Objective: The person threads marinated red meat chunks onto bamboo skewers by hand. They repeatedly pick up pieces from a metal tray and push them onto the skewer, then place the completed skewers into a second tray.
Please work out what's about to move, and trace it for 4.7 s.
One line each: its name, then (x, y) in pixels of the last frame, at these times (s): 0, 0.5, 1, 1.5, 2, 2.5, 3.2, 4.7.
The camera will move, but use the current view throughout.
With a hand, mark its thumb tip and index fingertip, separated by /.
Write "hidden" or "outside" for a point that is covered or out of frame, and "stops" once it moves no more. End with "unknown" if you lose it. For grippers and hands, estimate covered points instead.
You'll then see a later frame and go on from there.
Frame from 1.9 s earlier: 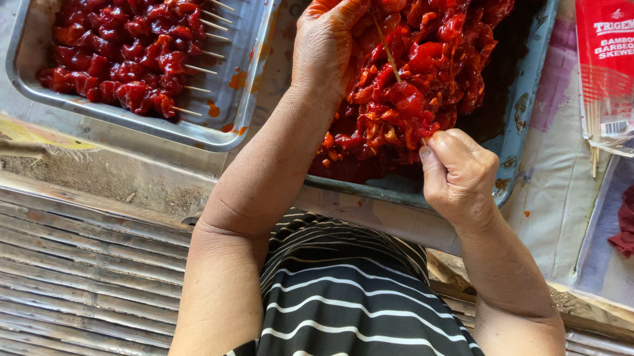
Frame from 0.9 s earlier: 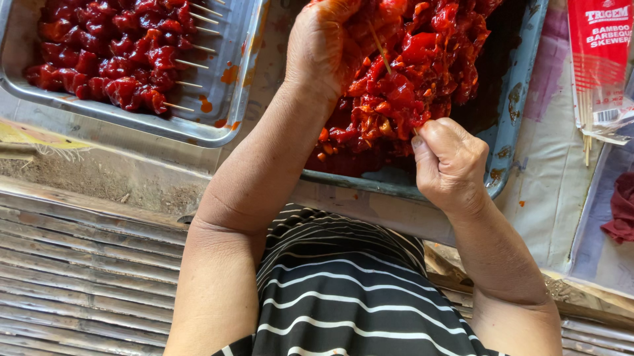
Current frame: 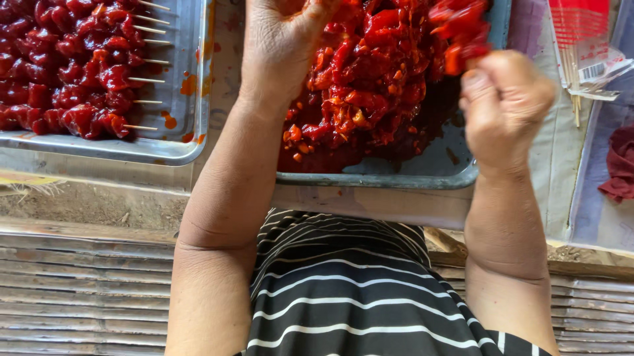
bamboo skewer loaded with red meat: (460, 25) (509, 41) (466, 43) (433, 37) (390, 49) (389, 49) (368, 56) (500, 50)
left hand: outside (339, 105)/(344, 110) (361, 97)/(354, 79) (333, 6)/(336, 3) unknown
right hand: (474, 67)/(468, 83) (515, 60)/(504, 81) (486, 96)/(484, 94) (459, 92)/(464, 101) (433, 98)/(437, 106) (433, 101)/(434, 106) (407, 110)/(405, 111) (505, 66)/(499, 83)

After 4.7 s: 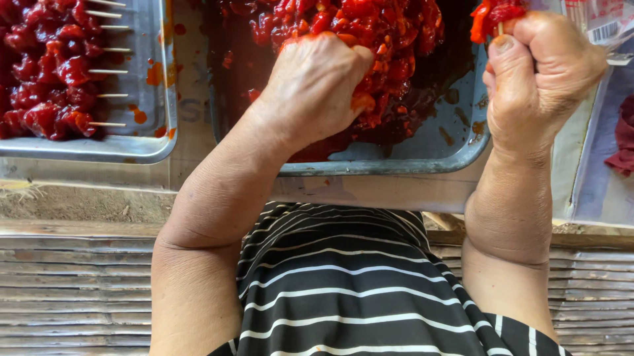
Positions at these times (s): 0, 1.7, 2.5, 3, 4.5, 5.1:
bamboo skewer loaded with red meat: (497, 15) outside outside outside outside (380, 8)
left hand: (361, 98)/(347, 77) outside outside unknown
right hand: (503, 33)/(496, 53) (507, 35)/(501, 58) (470, 50)/(471, 61) (494, 45)/(494, 60) (462, 62)/(465, 64) (443, 73)/(445, 75)

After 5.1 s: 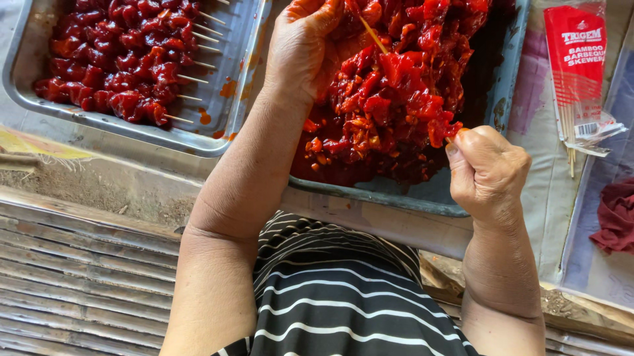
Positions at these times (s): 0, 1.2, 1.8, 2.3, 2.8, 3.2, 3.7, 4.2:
bamboo skewer loaded with red meat: (411, 87) (401, 90) (405, 84) (411, 75) (400, 76) (405, 58) outside outside
left hand: (336, 2)/outside (357, 7)/outside (356, 15)/(378, 3) (390, 55)/(397, 34) (390, 69)/(393, 45) (385, 78)/(393, 36) (456, 122)/(451, 99) (466, 72)/(457, 60)
right hand: (454, 141)/(456, 143) (439, 140)/(440, 140) (433, 139)/(433, 137) (435, 133)/(440, 133) (439, 142)/(432, 137) (440, 137)/(437, 131) (372, 39)/(361, 41) outside

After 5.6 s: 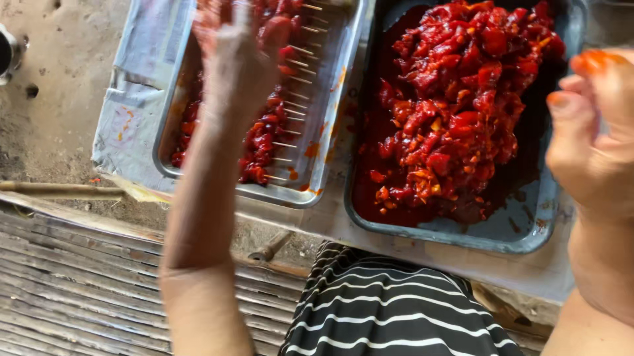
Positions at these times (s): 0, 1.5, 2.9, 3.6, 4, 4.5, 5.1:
bamboo skewer: hidden hidden (595, 232) (484, 94) (457, 77) (482, 85) (491, 87)
left hand: (290, 36)/outside (383, 118)/(375, 74) (405, 86)/(387, 51) (418, 94)/(430, 86) (395, 45)/(406, 41) (400, 101)/(410, 82) (425, 108)/(426, 93)
right hand: (577, 107)/(578, 87) (620, 201)/outside (609, 280)/(606, 273) (490, 131)/(493, 124) (479, 140)/(479, 132) (490, 138)/(493, 131) (491, 134)/(496, 123)

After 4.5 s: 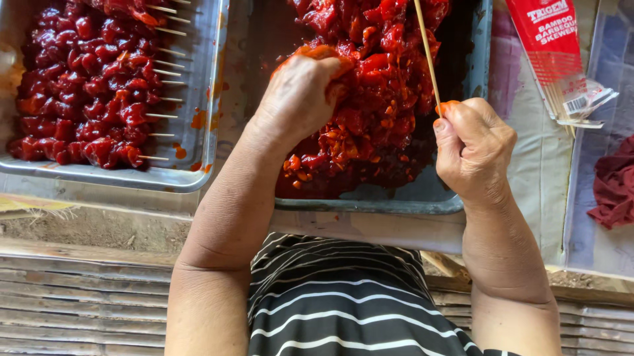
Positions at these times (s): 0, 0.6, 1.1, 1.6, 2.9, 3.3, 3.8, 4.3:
bamboo skewer: (428, 54) (438, 56) (438, 43) (382, 70) (375, 92) (369, 95) (391, 68) (447, 56)
marinated red meat chunk: hidden hidden (363, 29) (327, 9) (340, 28) (334, 32) (397, 63) (453, 86)
left hand: (338, 84)/(345, 60) (367, 89)/(365, 71) (366, 37)/(382, 20) outside (313, 1)/outside (310, 1)/outside (385, 57)/(406, 45) (301, 30)/(301, 15)
right hand: (443, 117)/(444, 109) (444, 112)/(447, 100) (447, 110)/(448, 102) (428, 131)/(422, 122) (408, 139)/(405, 132) (398, 147)/(399, 141) (416, 129)/(410, 126) (456, 111)/(452, 114)

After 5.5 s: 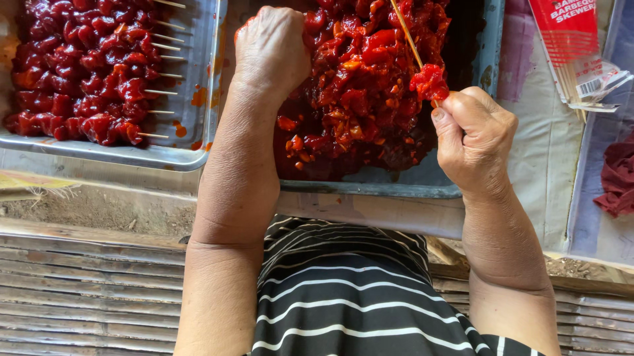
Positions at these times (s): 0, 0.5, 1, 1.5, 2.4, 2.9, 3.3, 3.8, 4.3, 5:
bamboo skewer: (414, 49) (419, 48) (475, 43) (468, 56) (442, 56) (481, 59) (476, 58) (467, 60) (463, 62) (457, 61)
marinated red meat chunk: (429, 83) (433, 84) (477, 67) (472, 75) (452, 88) (482, 73) (479, 75) (473, 83) (469, 88) (465, 91)
left hand: (291, 46)/(293, 42) (307, 14)/(316, 1) (332, 17)/outside (330, 107)/(349, 104) (360, 38)/(369, 25) (401, 118)/(414, 108) (403, 130)/(401, 125) (398, 115)/(399, 112) (401, 105)/(429, 89) (397, 103)/(426, 79)
right hand: (441, 107)/(441, 108) (444, 108)/(444, 107) (480, 98)/(480, 104) (478, 108)/(478, 111) (461, 113)/(461, 109) (485, 106)/(486, 111) (488, 104)/(486, 106) (480, 109)/(479, 107) (477, 116)/(475, 112) (471, 118)/(471, 113)

